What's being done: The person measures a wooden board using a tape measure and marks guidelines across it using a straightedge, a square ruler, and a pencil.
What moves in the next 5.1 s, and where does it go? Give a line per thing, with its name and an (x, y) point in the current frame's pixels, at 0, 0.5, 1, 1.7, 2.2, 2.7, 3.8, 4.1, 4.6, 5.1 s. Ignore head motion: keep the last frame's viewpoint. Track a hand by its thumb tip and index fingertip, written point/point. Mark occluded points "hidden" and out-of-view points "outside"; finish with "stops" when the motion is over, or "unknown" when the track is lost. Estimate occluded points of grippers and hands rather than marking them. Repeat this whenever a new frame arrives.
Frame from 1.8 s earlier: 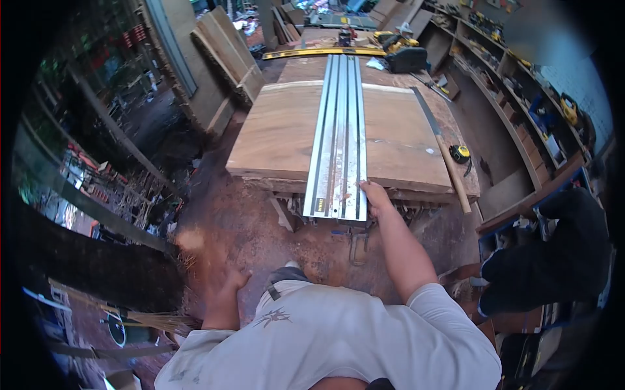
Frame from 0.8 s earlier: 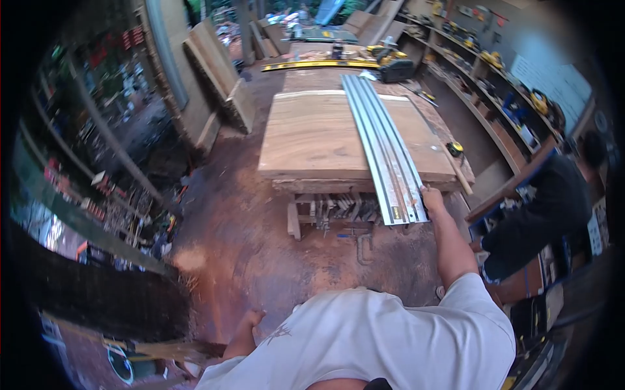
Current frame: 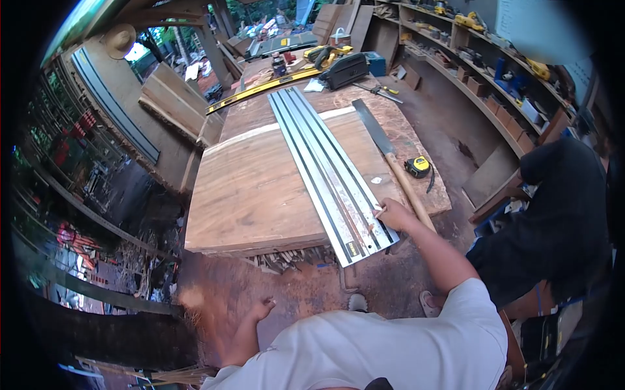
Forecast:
aluminium straightedge guide rail: (323, 163) (336, 141) stops
steel try square with dark handle: hidden hidden hidden (233, 87) (233, 87) (233, 87) (238, 82) (212, 79) (163, 144) (170, 204)
wooden pencil: (379, 213) (390, 181) (247, 215) (179, 181) (174, 173) (200, 184) (158, 179) (174, 176) (151, 171) (150, 234)
left hand: (275, 303)/(271, 298) (262, 309)/(257, 305) (210, 319)/(211, 319) (157, 282)/(159, 284) (156, 249)/(159, 252) (182, 127)/(185, 127) (243, 85)/(250, 81) (211, 82)/(216, 78) (160, 161)/(157, 160) (187, 188)/(190, 183)
right hand: (373, 214)/(380, 210) (388, 178)/(389, 169) (242, 216)/(243, 203) (178, 178)/(178, 170) (173, 172)/(175, 169) (199, 182)/(201, 182) (158, 175)/(159, 179) (175, 176)/(175, 177) (155, 164)/(159, 166) (157, 228)/(160, 231)

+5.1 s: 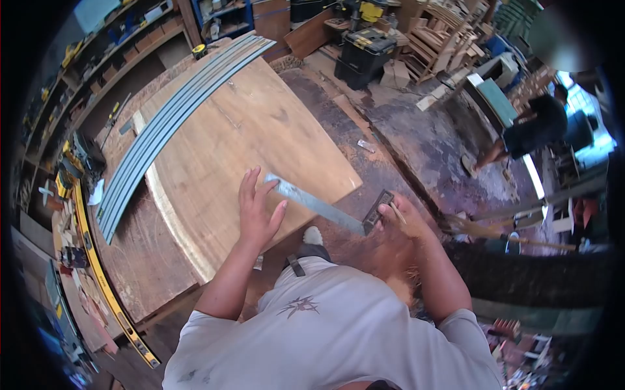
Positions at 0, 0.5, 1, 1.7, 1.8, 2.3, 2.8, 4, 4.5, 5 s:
steel try square with dark handle: (330, 213) (316, 174) (346, 188) (350, 185) (350, 186) (350, 187) (348, 187) (346, 189) (349, 191) (358, 196)
wooden pencil: (397, 212) (370, 173) (349, 144) (344, 143) (344, 143) (345, 144) (346, 143) (346, 143) (349, 144) (355, 150)
left hand: (283, 202)/(273, 182) (259, 182)/(240, 176) (372, 175)/(347, 188) (371, 175)/(356, 187) (370, 174)/(356, 189) (370, 173)/(357, 187) (368, 174)/(355, 189) (329, 205)/(312, 219) (365, 173)/(347, 200) (371, 174)/(354, 208)
right hand: (380, 205)/(378, 205) (338, 141)/(337, 147) (347, 158)/(345, 163) (349, 159)/(347, 166) (348, 159)/(346, 166) (348, 160)/(345, 166) (348, 160)/(345, 165) (349, 159)/(345, 164) (352, 161)/(348, 167) (358, 166)/(356, 173)

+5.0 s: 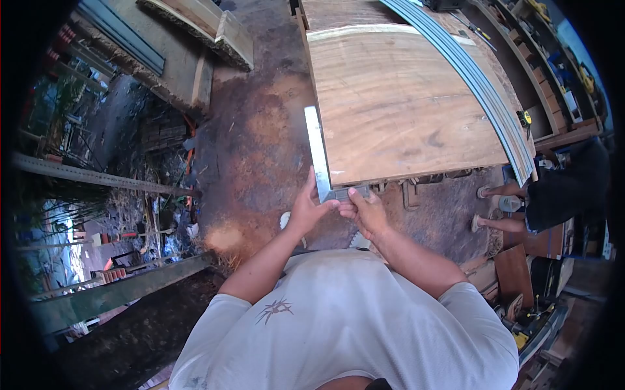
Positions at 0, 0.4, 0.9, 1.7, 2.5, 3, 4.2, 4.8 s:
wooden pencil: (372, 198) (372, 194) (372, 193) (410, 171) (403, 147) stops
right hand: (351, 189)/(347, 188) (353, 185)/(350, 183) (354, 184)/(349, 182) (388, 165)/(389, 161) (392, 146)/(398, 133) (392, 144)/(395, 133) (395, 141)/(398, 133) (397, 146)/(401, 132)

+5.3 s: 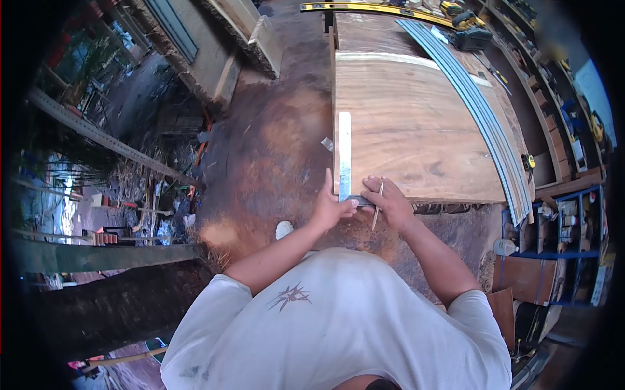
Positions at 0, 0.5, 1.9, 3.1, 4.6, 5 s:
left hand: (354, 202)/(325, 174) (345, 199)/(329, 175) (338, 200)/(331, 181) (349, 208)/(350, 182) (351, 208)/(348, 183) (348, 208)/(344, 179)
right hand: (366, 210)/(366, 193) (363, 209)/(360, 193) (370, 209)/(373, 193) (371, 210)/(373, 188) (373, 210)/(377, 192) (372, 210)/(379, 196)

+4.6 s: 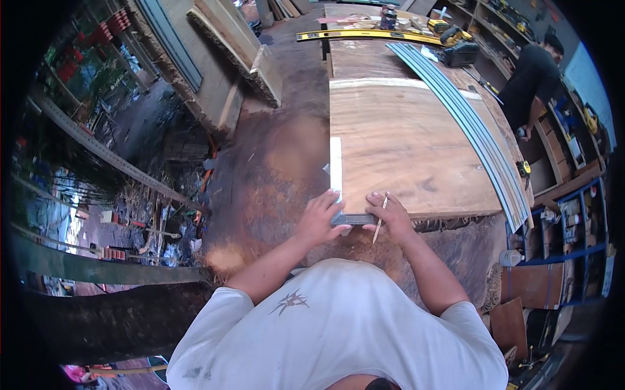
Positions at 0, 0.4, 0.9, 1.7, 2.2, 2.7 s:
steel try square with dark handle: (336, 185) (335, 190) (335, 191) (336, 190) (354, 165) (343, 92)
wooden pencil: (381, 217) (381, 220) (382, 220) (382, 221) (388, 200) (359, 112)
left hand: (347, 226)/(343, 202) (344, 226)/(338, 199) (337, 227)/(328, 200) (326, 227)/(325, 210) (268, 259)/(261, 253) (231, 231)/(231, 232)
right hand: (367, 227)/(370, 210) (367, 227)/(373, 213) (369, 227)/(374, 211) (368, 227)/(371, 202) (371, 203)/(381, 195) (352, 109)/(361, 109)

